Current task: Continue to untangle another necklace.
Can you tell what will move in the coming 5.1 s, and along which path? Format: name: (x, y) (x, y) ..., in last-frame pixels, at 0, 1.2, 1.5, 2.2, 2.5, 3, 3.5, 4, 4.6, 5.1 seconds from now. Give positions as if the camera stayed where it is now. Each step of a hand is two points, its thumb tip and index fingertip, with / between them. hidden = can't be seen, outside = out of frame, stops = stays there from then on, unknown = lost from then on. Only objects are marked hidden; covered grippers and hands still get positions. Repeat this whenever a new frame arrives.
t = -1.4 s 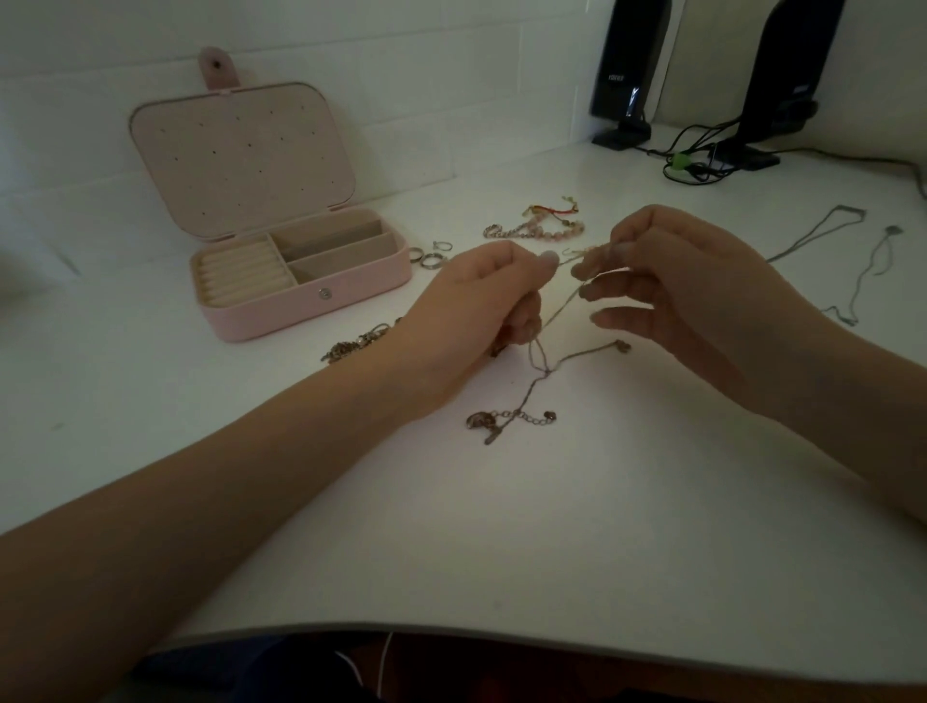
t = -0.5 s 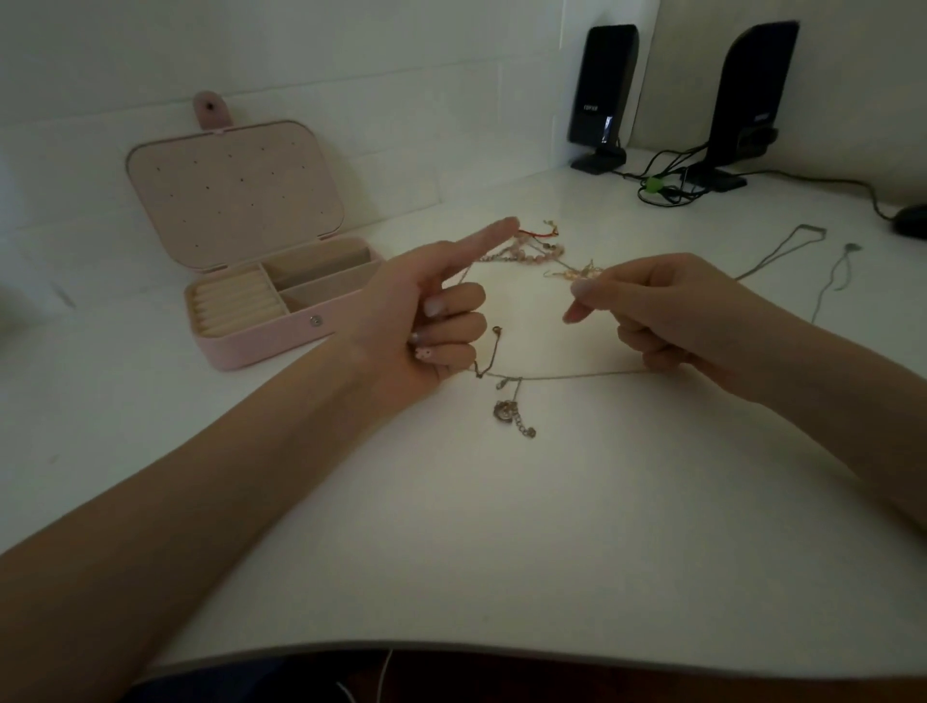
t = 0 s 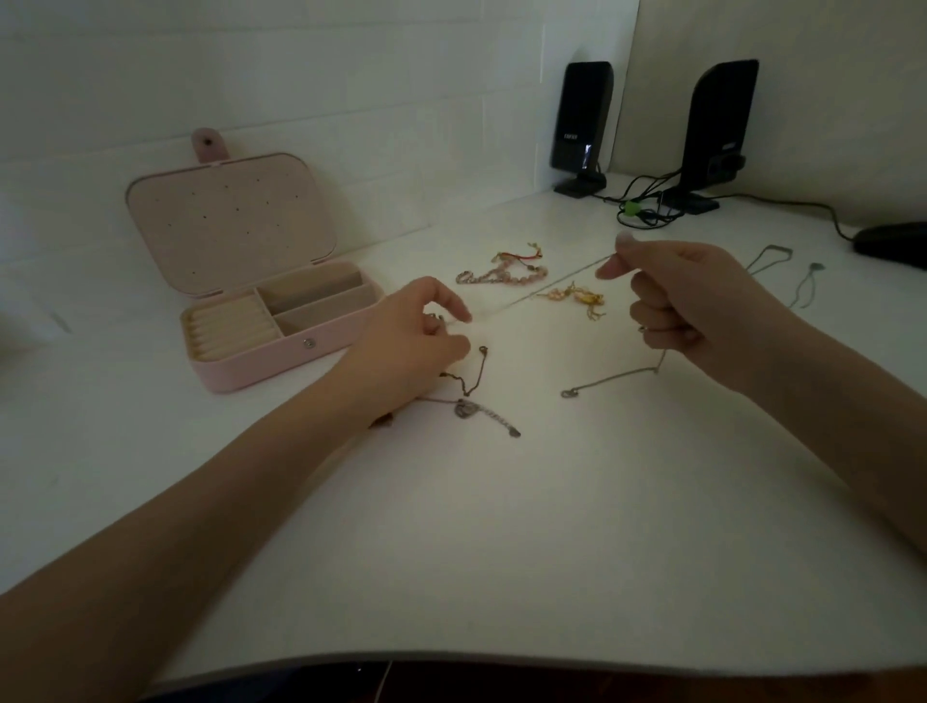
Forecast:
silver pendant necklace: (558, 283) (489, 322) (478, 351) (483, 366) (537, 364) (519, 350) (520, 346) (521, 344) (540, 365) (562, 309)
left hand: (464, 339)/(469, 321) (426, 240)/(487, 213) (428, 242)/(486, 219) (436, 244)/(501, 228) (460, 258)/(525, 288) (500, 301)/(535, 323) (498, 317)/(533, 316) (499, 343)/(497, 326) (551, 339)/(557, 343) (542, 361)/(537, 361)
right hand: (619, 238)/(602, 274) (536, 363)/(546, 377) (490, 374)/(485, 384) (477, 387)/(482, 394) (527, 332)/(528, 335) (544, 332)/(540, 335) (550, 316)/(549, 325) (553, 296)/(547, 302) (545, 301)/(538, 305) (653, 220)/(636, 223)

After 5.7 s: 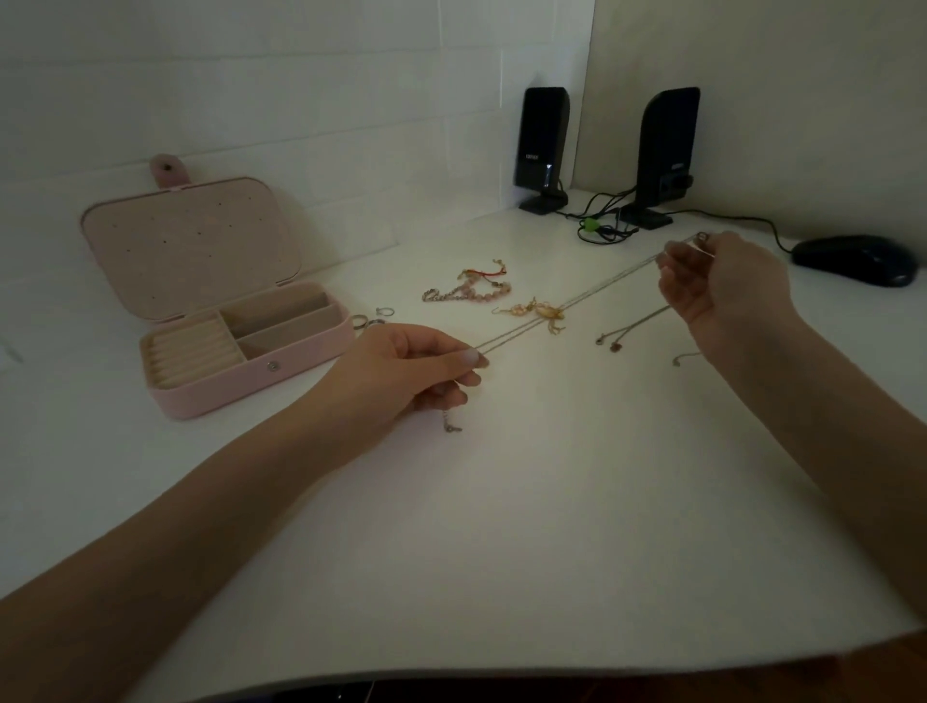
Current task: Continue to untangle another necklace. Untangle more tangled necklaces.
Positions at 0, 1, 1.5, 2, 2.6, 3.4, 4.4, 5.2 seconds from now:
silver pendant necklace: (572, 302) (774, 337) stops
tangled bunch of necklaces: (302, 414) (302, 414) (302, 414) (302, 414) (302, 414) (358, 401) (369, 384) (368, 394)
left hand: (477, 356)/(483, 363) (728, 362)/(736, 361) (754, 384)/(773, 370) (857, 418)/(809, 347) (469, 400)/(492, 379) (327, 394)/(322, 399) (360, 321)/(353, 330) (362, 320)/(373, 348)
right hand: (697, 243)/(679, 237) (862, 260)/(855, 266) (829, 270)/(830, 264) (819, 269)/(800, 279) (597, 303)/(574, 276) (349, 371)/(356, 373) (379, 353)/(366, 342) (387, 323)/(375, 301)

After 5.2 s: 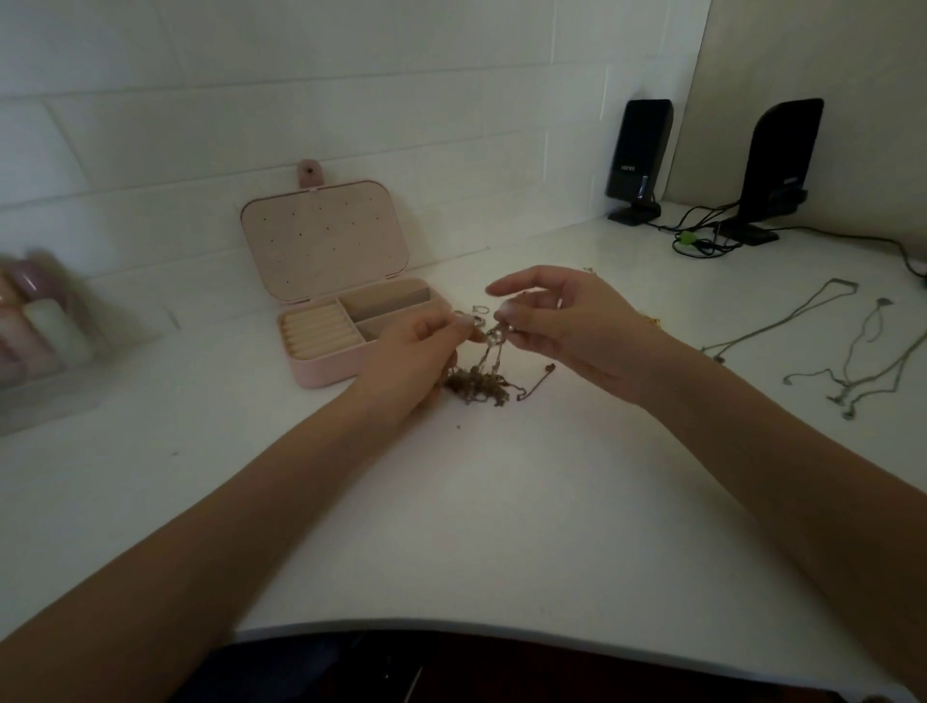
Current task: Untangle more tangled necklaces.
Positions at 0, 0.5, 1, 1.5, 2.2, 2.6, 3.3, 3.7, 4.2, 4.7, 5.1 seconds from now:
thin gold necklace: hidden hidden hidden (530, 277) (552, 266) (582, 254) (611, 336) (540, 299) (763, 297) outside outside
tangled bunch of necklaces: (478, 380) (487, 385) (492, 388) (454, 404) (431, 410) stops
left hand: (474, 312)/(482, 339) (493, 318)/(507, 330) (474, 306)/(477, 334) (488, 319)/(475, 343) (427, 292)/(461, 314) (409, 267)/(446, 335) (470, 336)/(464, 315) (536, 313)/(574, 323) (682, 332)/(709, 343) outside outside
right hand: (498, 317)/(488, 296) (503, 301)/(489, 276) (484, 323)/(479, 313) (571, 249)/(560, 253) (584, 245)/(577, 265) (621, 223)/(608, 243) (564, 215)/(546, 233) (558, 223)/(540, 221) (911, 226)/(916, 219) outside outside

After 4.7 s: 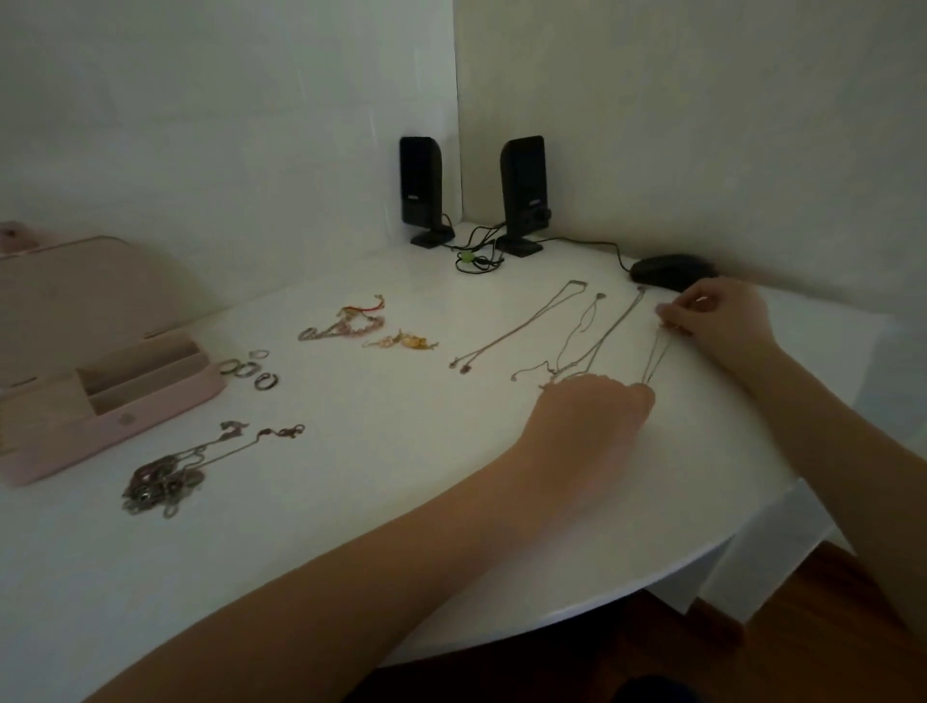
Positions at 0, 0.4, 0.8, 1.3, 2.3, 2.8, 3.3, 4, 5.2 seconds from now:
tangled bunch of necklaces: (164, 483) (164, 483) (164, 483) (164, 483) (169, 470) (151, 478) (173, 472) (203, 438) (211, 429)
left hand: (616, 402)/(630, 390) (614, 403)/(632, 382) (662, 435)/(640, 370) (332, 402)/(340, 388) (198, 365)/(200, 368) (217, 398)/(211, 386) (157, 353)/(169, 370) (189, 364)/(171, 355) (211, 377)/(202, 395)
right hand: (653, 302)/(668, 307) (647, 297)/(662, 300) (660, 286)/(665, 324) (450, 325)/(438, 324) (212, 430)/(213, 421) (317, 312)/(294, 321) (307, 341)/(314, 337) (207, 415)/(218, 410) (224, 392)/(232, 391)

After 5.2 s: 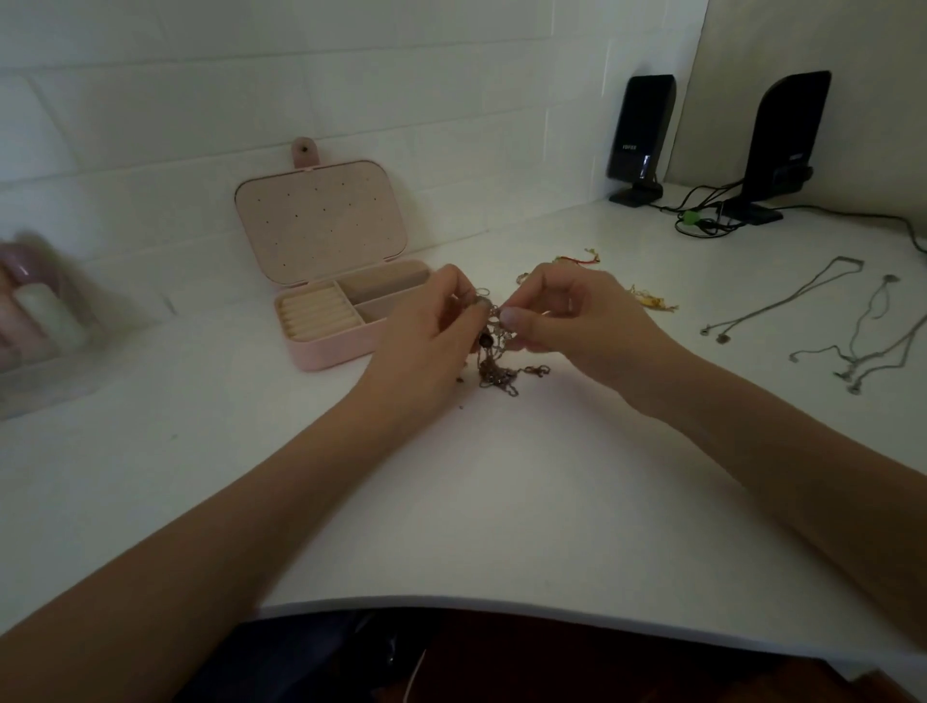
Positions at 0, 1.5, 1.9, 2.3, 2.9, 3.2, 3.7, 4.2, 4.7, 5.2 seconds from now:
tangled bunch of necklaces: (492, 351) (489, 368) (494, 364) (499, 366) (498, 366) (498, 369) (497, 369) (496, 367) (498, 371) (501, 332)
left hand: (482, 301)/(475, 316) (453, 332)/(499, 282) (494, 310)/(500, 274) (488, 331)/(522, 293) (516, 332)/(514, 270) (516, 325)/(508, 272) (506, 331)/(501, 282) (504, 341)/(494, 266) (497, 311)/(493, 295) (503, 326)/(504, 333)
right hand: (497, 317)/(508, 317) (496, 327)/(489, 319) (503, 313)/(502, 312) (518, 290)/(518, 295) (514, 285)/(509, 298) (515, 306)/(519, 290) (505, 318)/(512, 301) (508, 306)/(503, 317) (531, 289)/(529, 285) (602, 221)/(594, 215)

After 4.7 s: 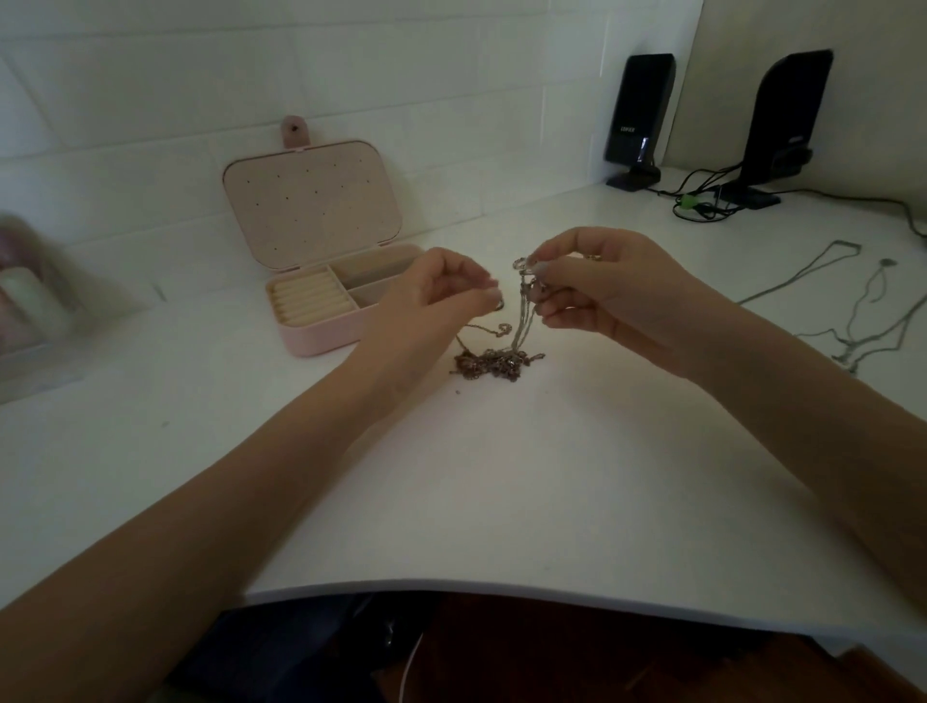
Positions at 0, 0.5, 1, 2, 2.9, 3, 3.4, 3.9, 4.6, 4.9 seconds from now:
tangled bunch of necklaces: (495, 355) (498, 316) (454, 315) (453, 299) (451, 323) (451, 327) (458, 355) (477, 333) (499, 321) (506, 317)
left hand: (493, 294)/(490, 279) (500, 310)/(501, 317) (445, 303)/(474, 331) (462, 296)/(460, 325) (448, 293)/(437, 314) (460, 291)/(432, 319) (463, 327)/(453, 338) (488, 292)/(486, 309) (488, 332)/(484, 336) (498, 327)/(487, 341)
right hand: (528, 272)/(527, 268) (601, 202)/(593, 195) (590, 226)/(582, 226) (608, 248)/(587, 222) (600, 267)/(590, 245) (599, 274)/(591, 253) (605, 284)/(584, 283) (474, 354)/(471, 349) (498, 301)/(505, 310) (509, 276)/(513, 289)

